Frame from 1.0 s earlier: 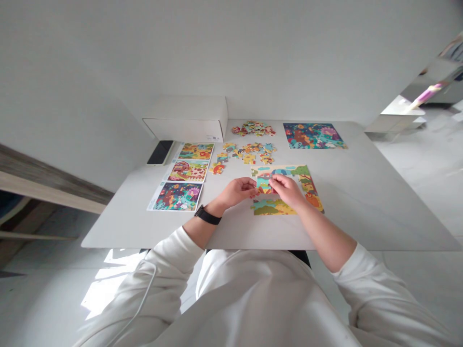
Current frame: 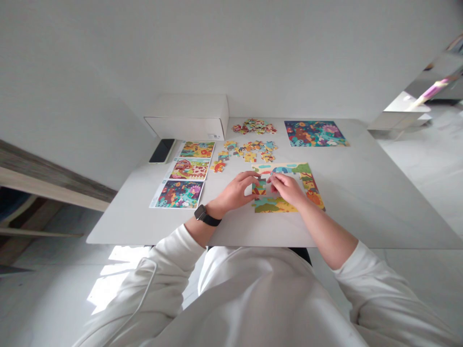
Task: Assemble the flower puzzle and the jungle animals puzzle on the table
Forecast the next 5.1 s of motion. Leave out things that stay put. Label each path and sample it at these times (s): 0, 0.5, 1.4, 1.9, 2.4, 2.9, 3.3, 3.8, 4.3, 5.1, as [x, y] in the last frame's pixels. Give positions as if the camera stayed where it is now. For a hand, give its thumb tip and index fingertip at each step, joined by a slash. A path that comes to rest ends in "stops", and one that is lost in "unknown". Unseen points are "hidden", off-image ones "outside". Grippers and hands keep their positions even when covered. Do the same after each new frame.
teal and green puzzle piece: [259, 188] [247, 204] [242, 205] [245, 205] [247, 204] stops
orange and yellow puzzle piece: [218, 166] [218, 166] [218, 166] [218, 166] [218, 166] [218, 166] [219, 165] [233, 168] stops
blue-gray and yellow puzzle piece: [224, 155] [224, 155] [224, 155] [224, 155] [224, 155] [224, 155] [224, 155] [224, 155] [222, 157] [236, 158]
left hand: [258, 195]/[260, 187] [247, 212]/[254, 205] [247, 214]/[252, 208] [247, 212]/[253, 208] [249, 211]/[255, 205] [219, 158]/[219, 148] [217, 165]/[215, 156] [231, 175]/[232, 157] [220, 162]/[222, 150] [233, 159]/[225, 143]
right hand: [270, 178]/[269, 187] [271, 178]/[270, 185] [270, 180]/[270, 187] [270, 182]/[270, 188] [270, 181]/[271, 188] [293, 154]/[291, 154] [290, 162]/[289, 163] [288, 166]/[286, 167] [287, 166]/[285, 168] [296, 153]/[293, 155]

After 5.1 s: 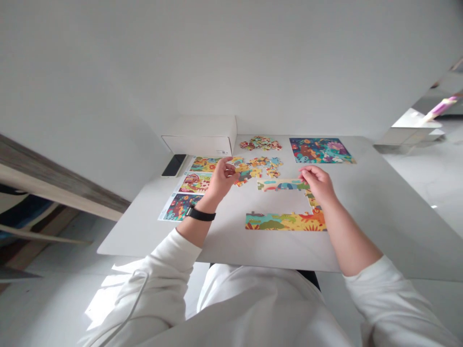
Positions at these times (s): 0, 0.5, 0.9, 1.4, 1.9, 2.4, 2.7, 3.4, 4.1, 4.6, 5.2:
blue-gray and yellow puzzle piece: [242, 173] [259, 191] [261, 189] [261, 190] [259, 193] [255, 204] [254, 206] stops
left hand: [240, 175]/[233, 159] [258, 193]/[251, 179] [259, 192]/[255, 194] [259, 192]/[254, 195] [257, 191]/[251, 192] [251, 203]/[249, 200] [250, 205]/[248, 202] [248, 204]/[248, 201] [249, 211]/[250, 203] [252, 212]/[249, 203] [250, 205]/[249, 201]
right hand: [301, 170]/[298, 172] [262, 195]/[265, 199] [265, 193]/[270, 198] [266, 193]/[270, 200] [265, 196]/[268, 200] [263, 204]/[264, 205] [263, 205]/[263, 206] [261, 208]/[258, 209] [261, 211]/[258, 213] stops

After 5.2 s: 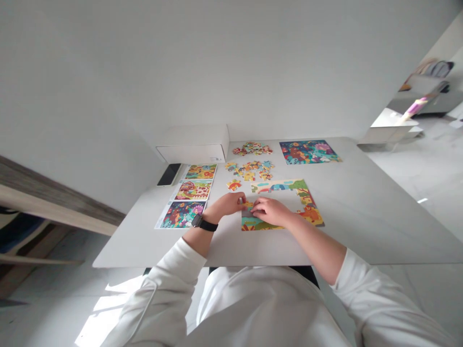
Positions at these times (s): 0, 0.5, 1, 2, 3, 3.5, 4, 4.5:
yellow puzzle piece with brown trunk: hidden hidden [260, 169] [260, 169] [255, 164] [255, 184] [251, 187] [251, 187]
left hand: [246, 208]/[245, 204] [237, 187]/[233, 182] [231, 185]/[232, 176] [243, 190]/[247, 185] [240, 188]/[244, 185] [247, 185]/[247, 187] [252, 192]/[245, 191] [251, 193]/[247, 190]
right hand: [254, 214]/[250, 215] [255, 212]/[251, 211] [274, 181]/[271, 177] [277, 173]/[275, 165] [261, 171]/[255, 160] [261, 192]/[255, 176] [255, 190]/[256, 188] [254, 193]/[258, 195]

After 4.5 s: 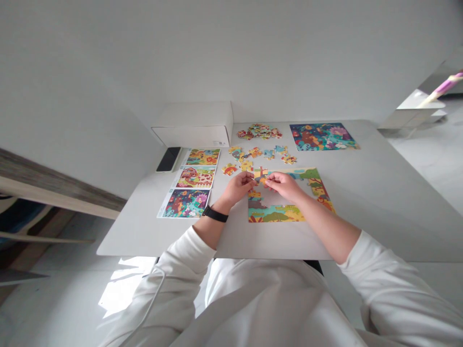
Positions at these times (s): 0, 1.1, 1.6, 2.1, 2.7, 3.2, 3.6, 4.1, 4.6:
yellow puzzle piece with brown trunk: [260, 176] [257, 180] [256, 181] [255, 181] [254, 184] [255, 185] stops
left hand: [259, 182]/[254, 179] [255, 182]/[250, 175] [253, 181]/[248, 176] [251, 181]/[248, 177] [250, 184]/[249, 181] [251, 184]/[249, 181] [250, 185]/[249, 181] [252, 188]/[254, 184] [252, 188]/[255, 185]
right hand: [262, 182]/[265, 184] [263, 185]/[260, 180] [262, 188]/[257, 177] [262, 190]/[255, 175] [262, 190]/[256, 179] [263, 190]/[255, 185] [261, 192]/[257, 194] stops

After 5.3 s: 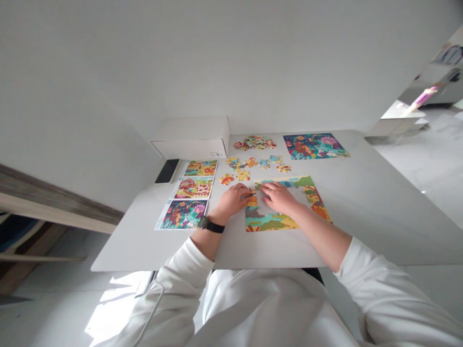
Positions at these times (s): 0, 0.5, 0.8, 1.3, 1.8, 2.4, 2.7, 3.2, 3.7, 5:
left hand: [250, 198]/[253, 195] [250, 198]/[253, 195] [251, 198]/[253, 194] [251, 198]/[255, 195] [250, 197]/[254, 194] [240, 186]/[242, 184] [220, 177]/[217, 167] [224, 185]/[220, 174] [220, 183]/[222, 173] [218, 175]/[217, 167]
right hand: [263, 197]/[258, 190] [262, 198]/[257, 192] [262, 199]/[257, 191] [262, 200]/[257, 191] [293, 181]/[289, 172] [299, 183]/[296, 178] stops

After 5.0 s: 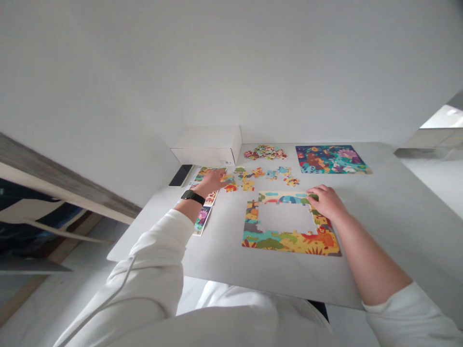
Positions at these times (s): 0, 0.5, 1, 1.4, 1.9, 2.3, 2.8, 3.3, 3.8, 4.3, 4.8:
green treetop corner puzzle piece: [239, 171] [239, 171] [242, 171] [242, 172] [241, 171] [236, 169] [254, 189] [256, 195] stops
left hand: [226, 182]/[225, 175] [241, 171]/[234, 164] [245, 173]/[236, 164] [242, 173]/[236, 165] [239, 174]/[236, 165] [233, 167]/[236, 162] [253, 186]/[250, 182] [251, 193]/[252, 189] [249, 193]/[252, 188] [249, 194]/[252, 191] [254, 199]/[259, 198]

